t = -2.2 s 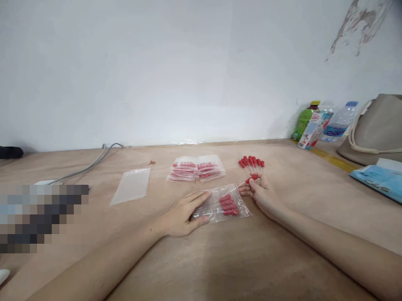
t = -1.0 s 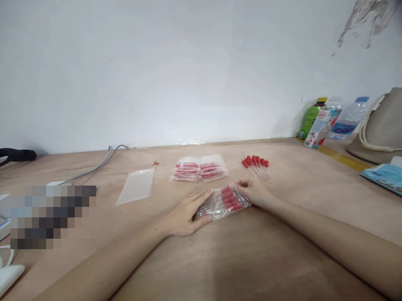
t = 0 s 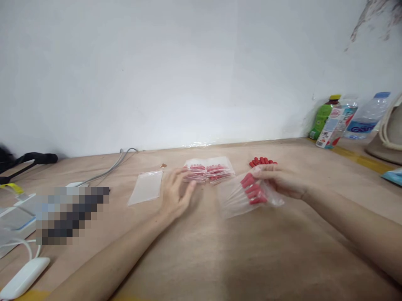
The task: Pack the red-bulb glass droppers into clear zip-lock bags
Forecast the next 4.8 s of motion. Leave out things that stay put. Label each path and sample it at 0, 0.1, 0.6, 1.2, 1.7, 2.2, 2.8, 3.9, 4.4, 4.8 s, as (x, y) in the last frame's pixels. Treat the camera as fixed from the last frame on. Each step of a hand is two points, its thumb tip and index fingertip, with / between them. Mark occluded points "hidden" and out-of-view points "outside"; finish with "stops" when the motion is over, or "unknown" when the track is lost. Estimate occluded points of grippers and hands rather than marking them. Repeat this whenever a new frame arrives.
clear zip-lock bag: (246, 193) (255, 165) (225, 164) (233, 163) stops
clear zip-lock bag: (146, 187) (146, 187) (147, 182) (159, 171) (220, 202) (220, 203) (221, 204) (223, 204) (226, 199) (225, 199)
red-bulb glass dropper: (242, 182) (252, 159) hidden hidden hidden hidden hidden hidden hidden hidden
red-bulb glass dropper: hidden hidden hidden hidden (259, 155) (252, 179) (251, 182) (234, 203) (226, 202) (224, 200)
left hand: (193, 183)/(193, 175) (174, 173)/(170, 165) (162, 180)/(153, 181) (168, 174)/(168, 171) (219, 226)/(228, 207) (218, 224)/(228, 208) (218, 223)/(229, 208) (218, 214)/(228, 201) (219, 210)/(230, 197) (218, 208)/(225, 196)
right hand: (251, 176)/(249, 180) (263, 155)/(258, 158) (236, 165)/(238, 166) (258, 167)/(263, 172) (259, 160)/(260, 164) (245, 178)/(257, 165) (249, 178)/(257, 174) (236, 207)/(232, 204) (234, 194)/(234, 198) (233, 196)/(236, 197)

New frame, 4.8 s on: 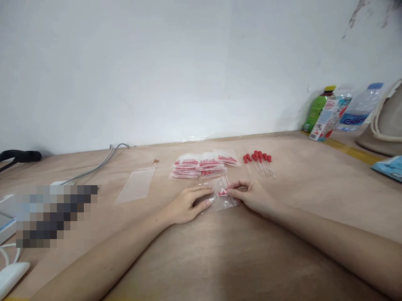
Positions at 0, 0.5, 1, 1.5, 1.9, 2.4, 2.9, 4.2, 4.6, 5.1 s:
red-bulb glass dropper: (217, 195) (216, 197) (214, 203) (216, 206) stops
red-bulb glass dropper: hidden hidden hidden (248, 159) (249, 158) (250, 174) (232, 195) (217, 202) stops
right hand: (225, 191)/(228, 192) (228, 188)/(231, 185) (231, 188)/(228, 181) (246, 163)/(251, 166) (248, 159)/(252, 166) (245, 172)/(256, 162) (238, 197)/(234, 194) (252, 162)/(256, 164) (253, 159)/(257, 164) (241, 160)/(249, 152)

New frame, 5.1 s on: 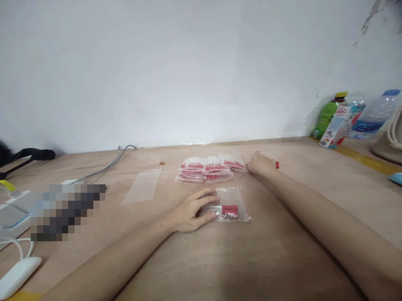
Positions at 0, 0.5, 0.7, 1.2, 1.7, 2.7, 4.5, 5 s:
red-bulb glass dropper: (247, 171) (263, 175) (259, 181) (231, 200) (227, 204) stops
red-bulb glass dropper: hidden hidden hidden hidden hidden (271, 161) (227, 199) (227, 199)
red-bulb glass dropper: hidden hidden hidden hidden hidden hidden (260, 164) (262, 156)
right hand: (248, 164)/(255, 157) (267, 162)/(268, 156) (262, 176)/(267, 172) (242, 200)/(246, 201) (261, 172)/(263, 173) (270, 148)/(267, 152) (259, 162)/(262, 163) (260, 154)/(262, 157)

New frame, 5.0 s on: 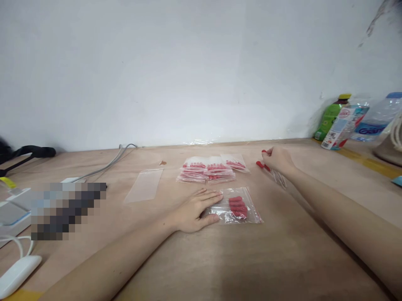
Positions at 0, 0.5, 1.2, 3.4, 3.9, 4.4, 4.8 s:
clear zip-lock bag: hidden hidden (234, 205) (236, 163) stops
clear zip-lock bag: (144, 186) (144, 186) (144, 186) hidden (232, 222) (222, 208) (223, 207)
red-bulb glass dropper: (264, 157) (263, 179) (237, 198) hidden hidden hidden hidden
red-bulb glass dropper: hidden hidden hidden hidden (283, 165) (270, 172) (256, 180)
right hand: (263, 155)/(264, 158) (267, 172)/(273, 171) (243, 198)/(248, 194) (270, 162)/(278, 160) (272, 167)/(278, 171) unknown

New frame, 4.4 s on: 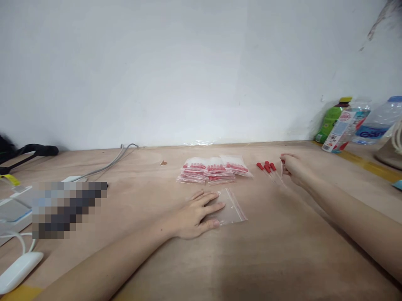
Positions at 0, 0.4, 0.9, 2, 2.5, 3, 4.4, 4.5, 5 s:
clear zip-lock bag: (221, 209) (222, 208) (221, 207) (230, 209) (230, 209) (230, 209) (228, 204) stops
red-bulb glass dropper: (271, 174) (256, 182) (238, 201) (229, 212) stops
red-bulb glass dropper: hidden hidden (277, 172) (277, 172) (277, 172) hidden (235, 202) (226, 205) (228, 207)
left hand: (219, 225)/(226, 206) (218, 225)/(225, 205) (218, 224)/(226, 197) (216, 222)/(227, 208) (216, 222)/(227, 209) (215, 219)/(227, 208) (217, 221)/(224, 197) (216, 222)/(224, 197) (216, 223)/(226, 203)

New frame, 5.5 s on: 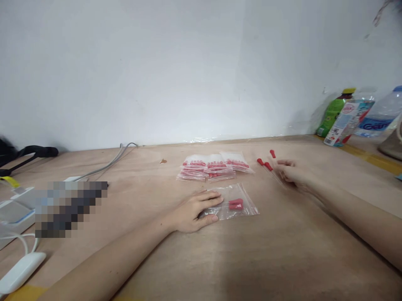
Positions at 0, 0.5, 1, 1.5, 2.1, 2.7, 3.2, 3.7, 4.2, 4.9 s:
red-bulb glass dropper: (276, 161) (261, 176) (241, 194) (228, 202) stops
red-bulb glass dropper: (272, 171) (272, 171) (272, 171) (272, 171) (280, 170) (260, 176) (234, 197) (227, 198) stops
red-bulb glass dropper: (264, 166) (264, 166) (264, 166) (264, 166) (264, 166) (264, 166) (264, 166) (264, 166) (275, 177) (258, 174)
right hand: (272, 166)/(273, 160) (251, 180)/(265, 162) (247, 194)/(244, 192) (247, 189)/(247, 192) (278, 168)/(281, 163) (256, 174)/(266, 167) (244, 195)/(245, 193) (246, 183)/(249, 187) (275, 180)/(274, 171) (256, 170)/(263, 160)

